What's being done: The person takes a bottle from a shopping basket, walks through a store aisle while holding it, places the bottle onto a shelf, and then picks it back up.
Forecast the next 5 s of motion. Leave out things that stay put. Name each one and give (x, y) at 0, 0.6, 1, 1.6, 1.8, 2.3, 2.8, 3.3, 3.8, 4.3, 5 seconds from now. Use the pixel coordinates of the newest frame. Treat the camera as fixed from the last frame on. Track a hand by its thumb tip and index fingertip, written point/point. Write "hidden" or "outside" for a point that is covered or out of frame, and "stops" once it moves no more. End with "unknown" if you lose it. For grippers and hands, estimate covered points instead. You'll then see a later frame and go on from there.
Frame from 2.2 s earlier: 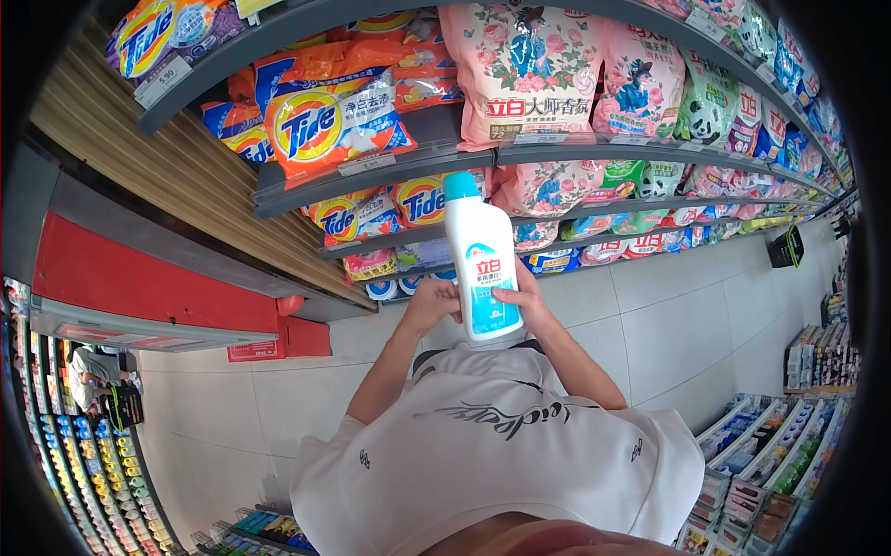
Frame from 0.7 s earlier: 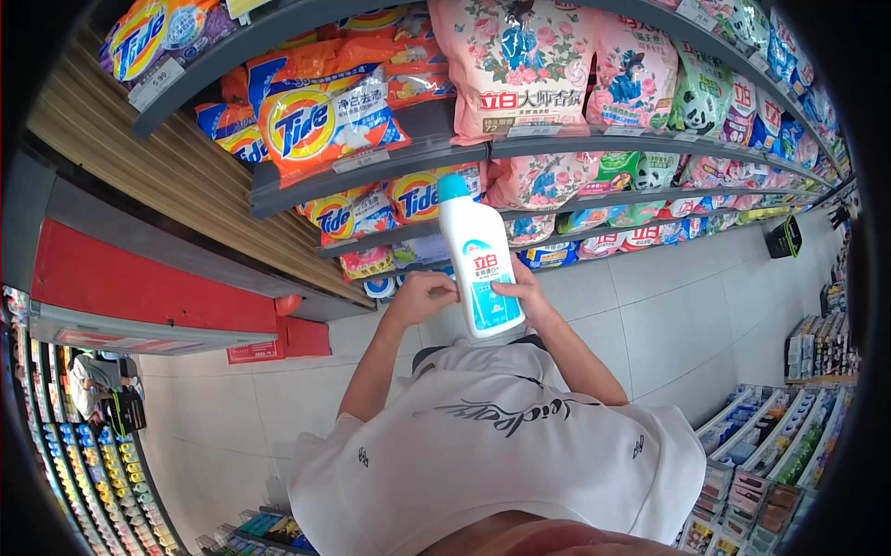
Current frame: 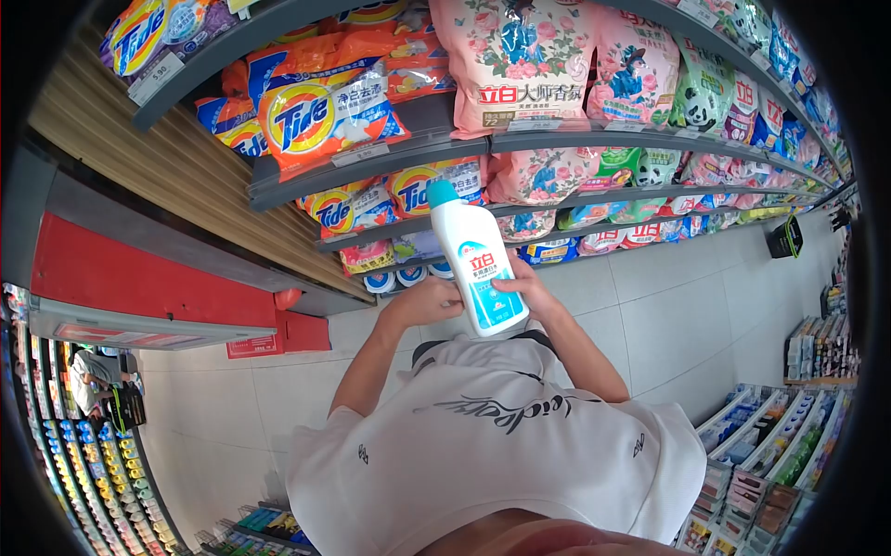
white bleach bottle with teal cap: (476, 259) (477, 254) (474, 251) (479, 248) (483, 247) (482, 247) (492, 242) (492, 241) (494, 240) (503, 244) (502, 249)
left hand: (461, 309)/(467, 303) (469, 310)/(473, 296) (465, 303)/(471, 296) (471, 298)/(475, 291) (472, 298)/(477, 291) (472, 285)/(475, 284) (468, 287)/(468, 284) (470, 291)/(467, 286) (467, 288)/(468, 283) (474, 284)/(471, 289) (475, 286)/(477, 281)
right hand: (493, 284)/(485, 251) (493, 282)/(486, 245) (490, 281)/(485, 242) (496, 282)/(491, 236) (498, 282)/(494, 235) (496, 283)/(497, 236) (505, 272)/(501, 237) (507, 273)/(500, 239) (510, 274)/(503, 240) stops

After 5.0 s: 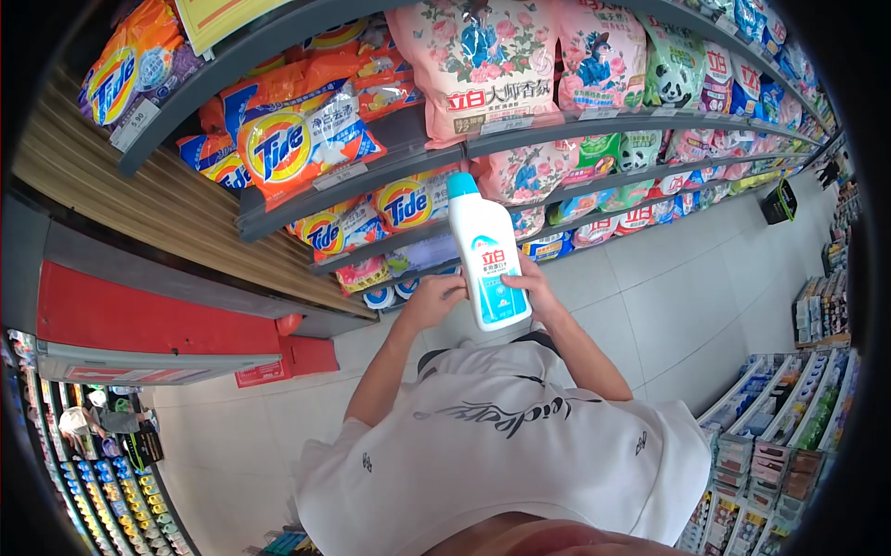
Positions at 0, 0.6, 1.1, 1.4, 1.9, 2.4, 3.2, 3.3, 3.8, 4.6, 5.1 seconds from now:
white bleach bottle with teal cap: (487, 253) (484, 261) (483, 263) (483, 261) (486, 259) (497, 254) (503, 249) stops
left hand: (465, 292)/(467, 287) (470, 305)/(471, 299) (472, 311)/(478, 304) (475, 312)/(478, 306) (483, 306)/(488, 301) (492, 300)/(498, 297) (486, 296)/(492, 294) (484, 294)/(492, 292) (480, 284)/(483, 283) stops
right hand: (503, 279)/(495, 245) (505, 282)/(492, 252) (507, 284)/(491, 254) (507, 285)/(492, 252) (507, 285)/(497, 251) (518, 281)/(509, 247) stops

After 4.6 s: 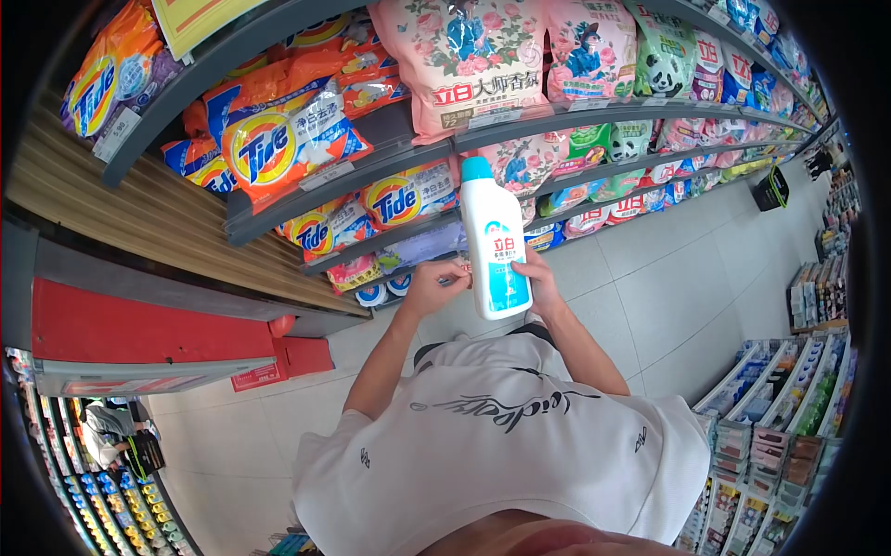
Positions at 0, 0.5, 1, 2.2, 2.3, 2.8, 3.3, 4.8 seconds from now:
white bleach bottle with teal cap: (494, 239) (491, 240) (486, 246) (486, 242) (486, 243) (485, 242) (525, 235) (734, 203)
left hand: (466, 280)/(467, 279) (465, 282)/(469, 280) (467, 288)/(467, 288) (463, 284)/(465, 288) (463, 284)/(466, 285) (463, 280)/(464, 276) (500, 279)/(502, 276) (716, 206)/(714, 208)
right hand: (513, 266)/(499, 239) (509, 270)/(496, 239) (505, 276)/(492, 242) (506, 266)/(489, 241) (506, 266)/(489, 241) (504, 264)/(489, 238) (543, 260)/(530, 231) (737, 218)/(734, 207)

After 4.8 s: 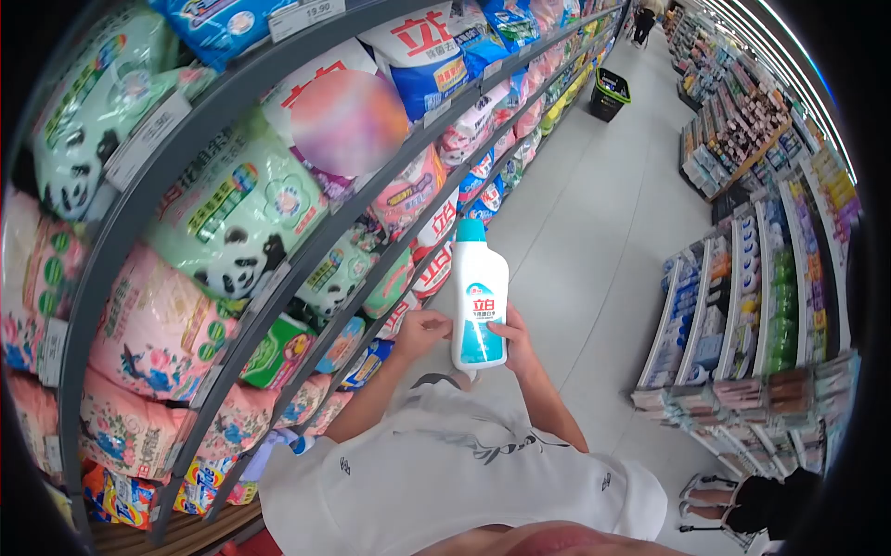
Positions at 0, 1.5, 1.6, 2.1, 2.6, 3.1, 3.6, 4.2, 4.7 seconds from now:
white bleach bottle with teal cap: (479, 296) (583, 122) (588, 122) (599, 103) (587, 74) stops
left hand: (449, 325)/(450, 325) (568, 134)/(573, 139) (575, 129)/(580, 137) (587, 110)/(589, 112) (580, 82)/(581, 84) stops
right hand: (488, 326)/(487, 295) (597, 134)/(584, 127) (602, 133)/(590, 127) (611, 110)/(599, 108) (599, 77)/(587, 79) (599, 73)/(587, 75) stops

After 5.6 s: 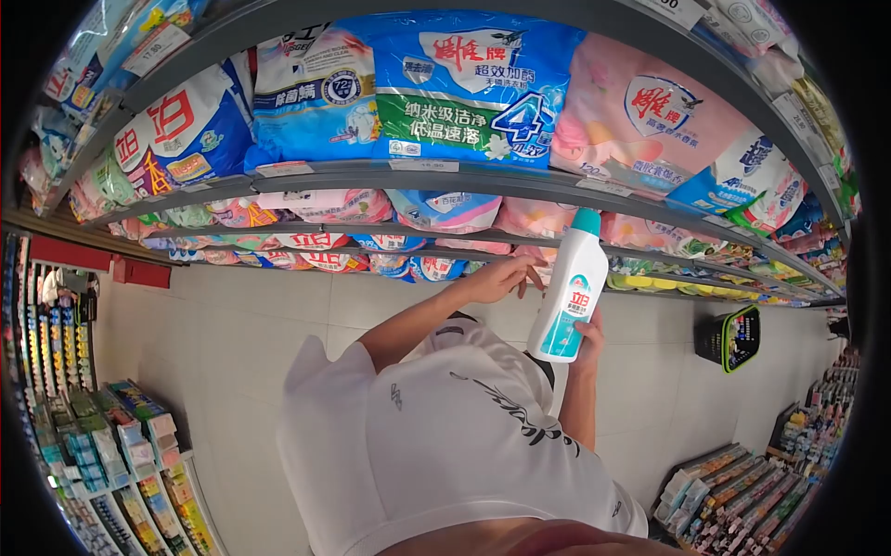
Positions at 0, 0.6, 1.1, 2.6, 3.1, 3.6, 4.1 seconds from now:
white bleach bottle with teal cap: (572, 286) (616, 310) (674, 370) (764, 387) (776, 387) (788, 407) (788, 409)
left hand: (526, 277)/(546, 267) (569, 304)/(575, 304) (657, 350)/(642, 361) (760, 373)/(759, 373) (770, 370)/(766, 374) (788, 391)/(784, 393) (789, 398)/(786, 400)
right hand: (579, 327)/(578, 292) (619, 349)/(617, 311) (667, 404)/(676, 366) (760, 405)/(761, 387) (773, 403)/(773, 388) (783, 421)/(786, 408) (785, 420)/(786, 410)

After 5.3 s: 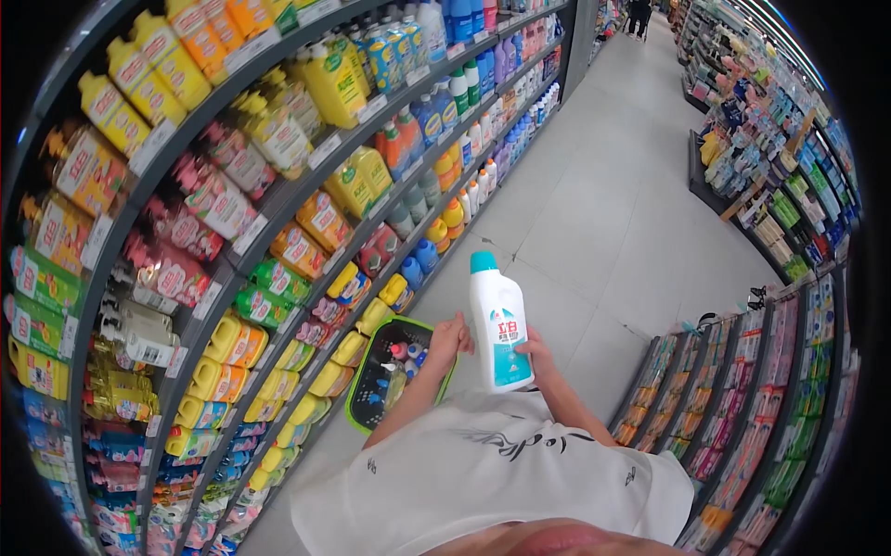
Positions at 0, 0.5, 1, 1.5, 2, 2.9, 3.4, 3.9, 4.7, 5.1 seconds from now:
white bleach bottle with teal cap: (498, 322) (593, 243) (593, 172) (570, 100) (561, 85) (595, 57) (597, 50) (589, 30) (575, 19) (577, 19)
left hand: (462, 313)/(462, 340) (565, 229)/(564, 249) (572, 164)/(572, 177) (548, 102)/(548, 110) (541, 88)/(543, 93) (577, 56)/(577, 59) (582, 50)/(582, 54) (579, 32)/(580, 35) (572, 24)/(572, 24) (574, 21)/(575, 23)
right hand: (519, 351)/(505, 324) (608, 265)/(592, 245) (609, 185)/(593, 177) (584, 108)/(572, 106) (575, 91)/(563, 89) (604, 62)/(595, 61) (605, 53)/(598, 53) (597, 33)/(590, 33) (586, 20)/(574, 20) (587, 19)/(576, 21)

